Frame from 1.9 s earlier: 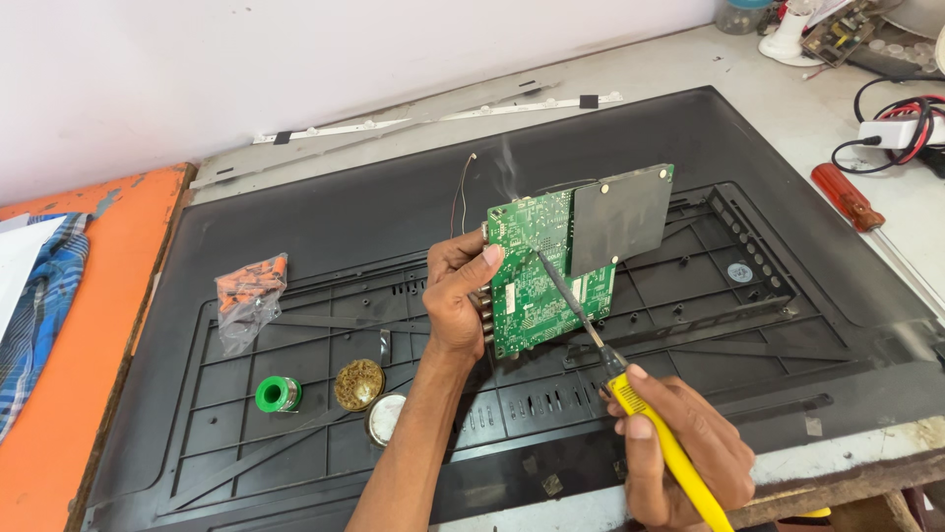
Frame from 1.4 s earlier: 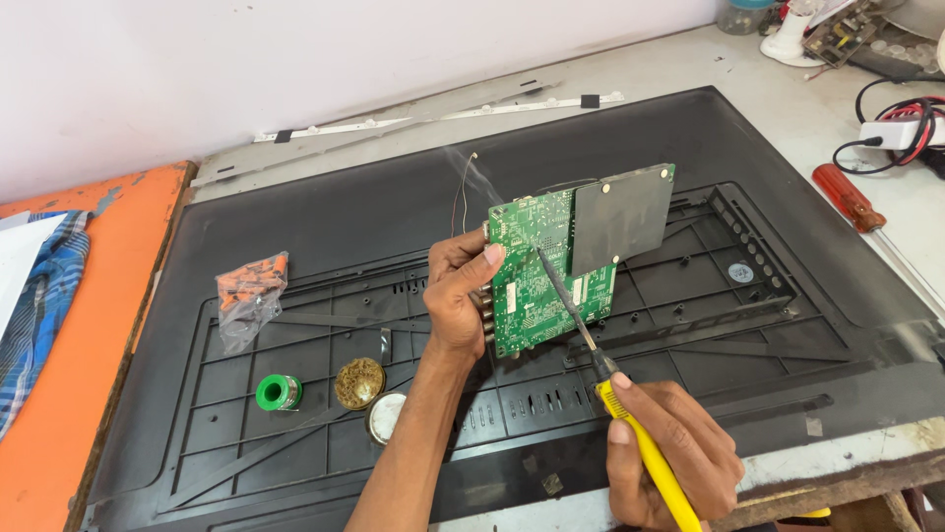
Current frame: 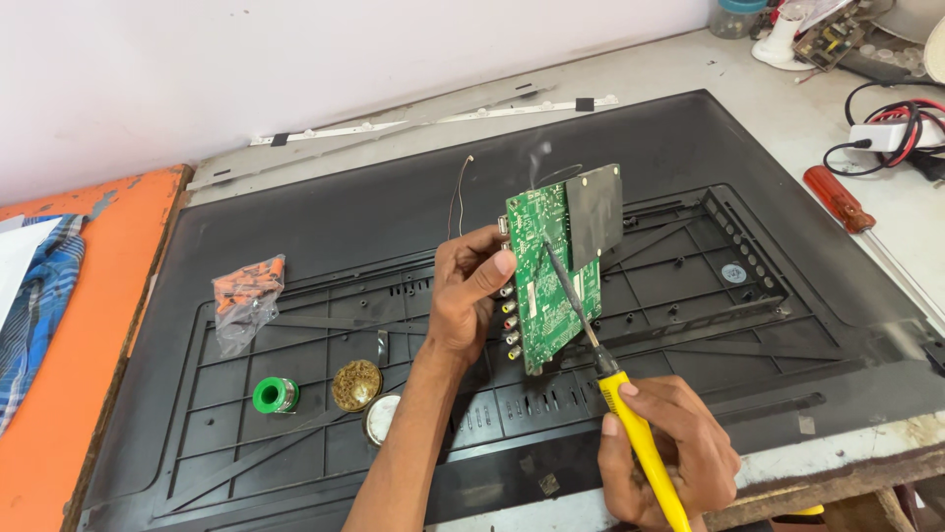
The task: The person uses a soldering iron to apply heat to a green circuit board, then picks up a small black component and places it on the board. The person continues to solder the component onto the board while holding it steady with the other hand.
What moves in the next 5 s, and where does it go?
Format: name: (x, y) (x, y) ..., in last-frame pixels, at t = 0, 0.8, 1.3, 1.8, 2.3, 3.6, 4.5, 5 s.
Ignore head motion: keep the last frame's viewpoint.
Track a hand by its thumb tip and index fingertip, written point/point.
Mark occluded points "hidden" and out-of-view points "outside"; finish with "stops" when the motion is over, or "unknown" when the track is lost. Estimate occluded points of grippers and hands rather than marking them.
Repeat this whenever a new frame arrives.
yellow soldering iron: (619, 395) (614, 396) (611, 395) (611, 396) (610, 397) (623, 393) (656, 385) (642, 382)
left hand: (509, 257)/(530, 238) (512, 235)/(532, 265) (500, 229)/(535, 233) (498, 231)/(535, 226) (493, 229)/(535, 230) (492, 230)/(529, 233) (494, 224)/(532, 219) (494, 229)/(537, 219)
right hand: (615, 404)/(638, 391) (605, 405)/(620, 390) (600, 405)/(615, 391) (599, 407)/(614, 392) (602, 408)/(614, 392) (622, 400)/(634, 385) (673, 404)/(679, 378) (658, 400)/(661, 378)

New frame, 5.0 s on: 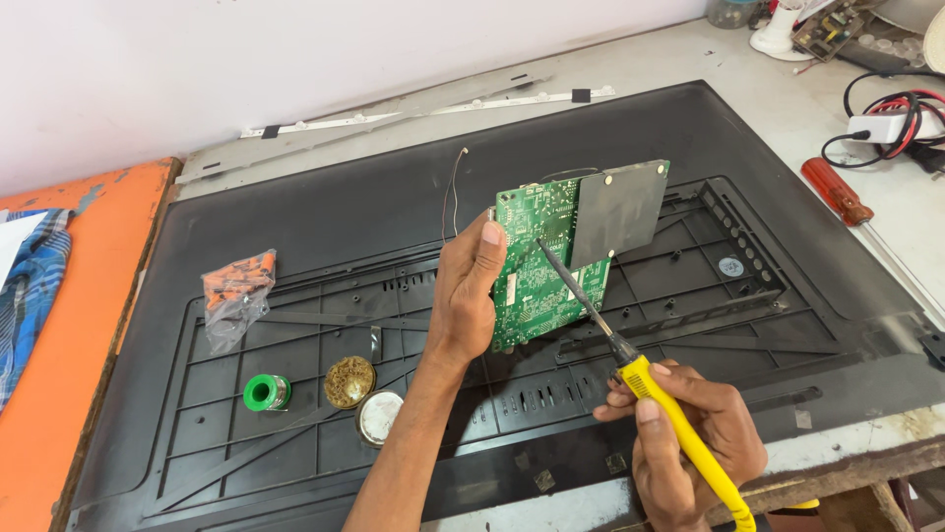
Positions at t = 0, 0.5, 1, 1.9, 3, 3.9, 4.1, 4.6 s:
yellow soldering iron: (641, 378) (657, 368) (662, 367) (666, 367) (671, 369) (675, 370) (674, 370) (683, 370)
left hand: (491, 223)/(534, 213) (491, 229)/(535, 216) (491, 226)/(538, 220) (492, 227)/(538, 214) (523, 248)/(540, 229) (529, 250)/(542, 208) (522, 238)/(534, 202) (529, 240)/(550, 209)
right hand: (657, 396)/(659, 375) (678, 386)/(671, 362) (687, 384)/(677, 363) (691, 386)/(680, 362) (698, 390)/(683, 366) (704, 394)/(685, 367) (704, 394)/(686, 367) (717, 396)/(695, 373)

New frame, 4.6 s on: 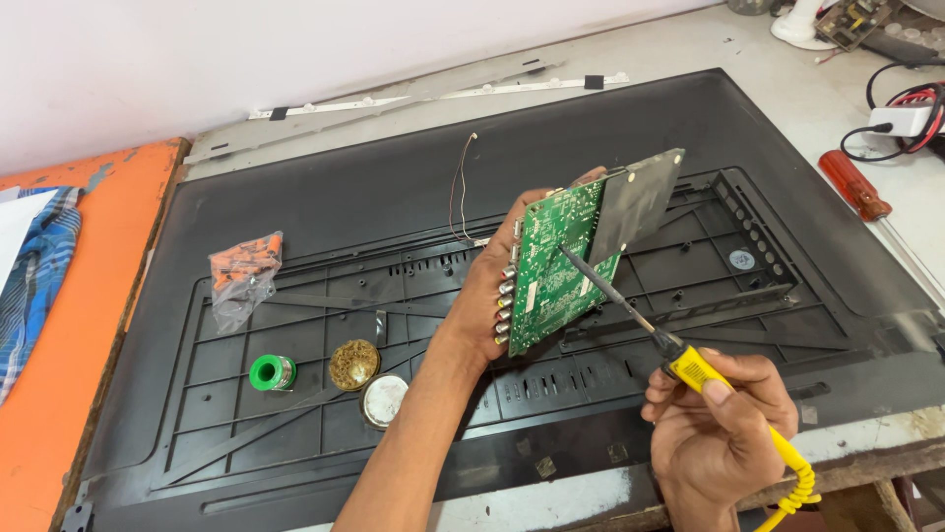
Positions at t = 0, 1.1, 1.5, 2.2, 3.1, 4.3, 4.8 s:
left hand: (542, 231)/(563, 200) (548, 218)/(579, 183) (549, 251)/(559, 181) (545, 242)/(544, 202) (535, 248)/(540, 232) (511, 247)/(521, 265) (518, 249)/(553, 195)

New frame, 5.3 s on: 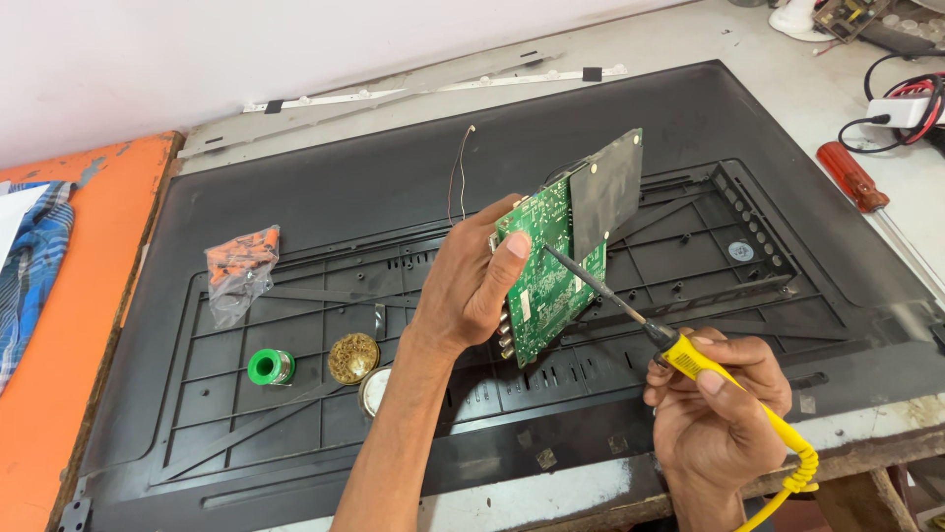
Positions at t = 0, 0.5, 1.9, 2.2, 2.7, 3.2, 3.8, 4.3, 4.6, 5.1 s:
green circuit board: (564, 245) (563, 246) (571, 245) (575, 243) (576, 243) (583, 243) stops
yellow soldering iron: (685, 356) (684, 356) (695, 350) (695, 350) (695, 348) (705, 324) (707, 320) (708, 305) (707, 306) (710, 314)
left hand: (517, 236)/(523, 257) (519, 239)/(500, 268) (519, 252)/(536, 222) (526, 247)/(539, 231) (524, 248)/(538, 229) (530, 240)/(543, 225) stops
right hand: (717, 381)/(699, 356) (719, 382)/(700, 357) (731, 371)/(707, 346) (733, 370)/(708, 346) (734, 361)/(705, 343) (745, 323)/(700, 311) (747, 317)/(700, 308) (741, 296)/(698, 295) (740, 297)/(697, 296) (744, 307)/(705, 307)

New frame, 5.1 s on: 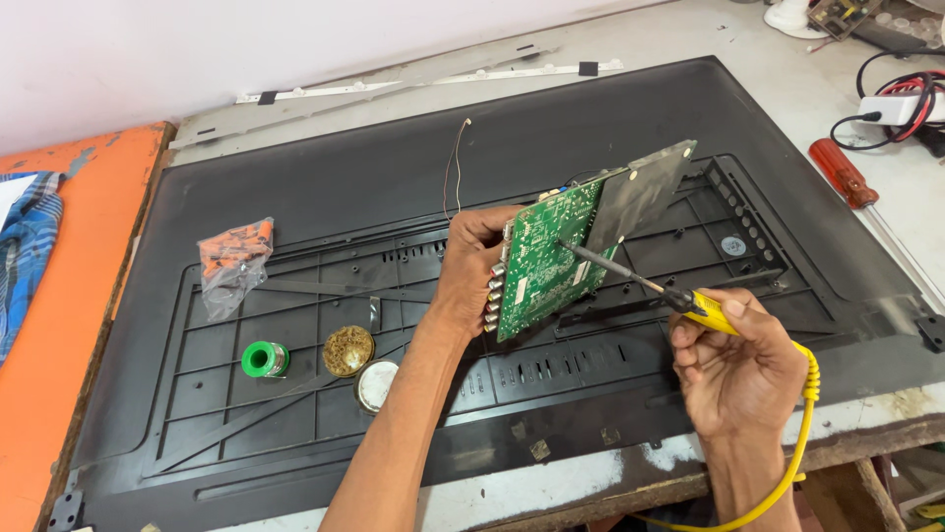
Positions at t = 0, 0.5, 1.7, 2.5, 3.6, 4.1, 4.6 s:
yellow soldering iron: (707, 312) (709, 320) (686, 348) (689, 343) (679, 343) (684, 342) (668, 354)
right hand: (741, 305)/(702, 305) (739, 325)/(708, 311) (702, 357)/(700, 346) (715, 353)/(707, 341) (699, 356)/(693, 343) (709, 352)/(696, 337) (689, 363)/(690, 344)

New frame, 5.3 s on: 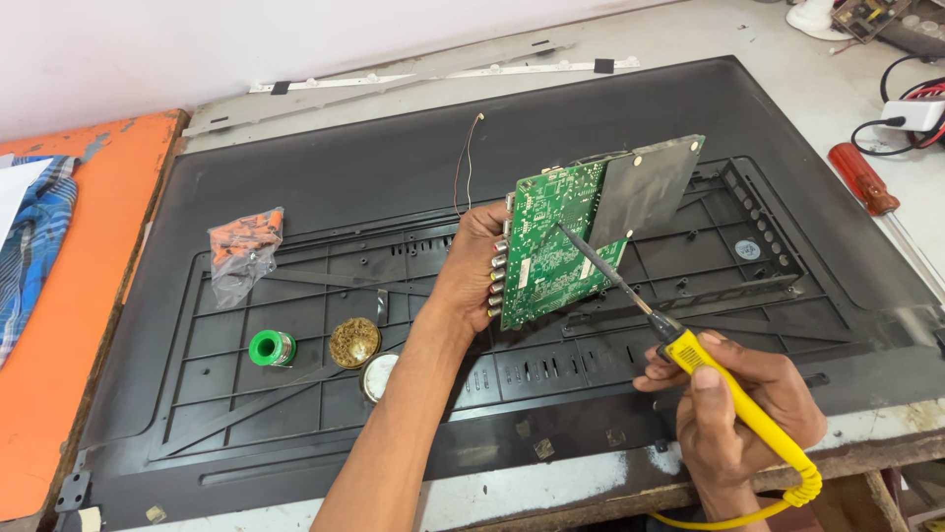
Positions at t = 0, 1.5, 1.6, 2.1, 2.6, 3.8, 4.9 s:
yellow soldering iron: (688, 352) (679, 366) stops
right hand: (711, 364)/(704, 355) (704, 373)/(705, 355) (700, 376)/(705, 355) (702, 375)/(707, 358) (703, 375)/(709, 359) (706, 379)/(709, 359) (695, 380)/(705, 359)

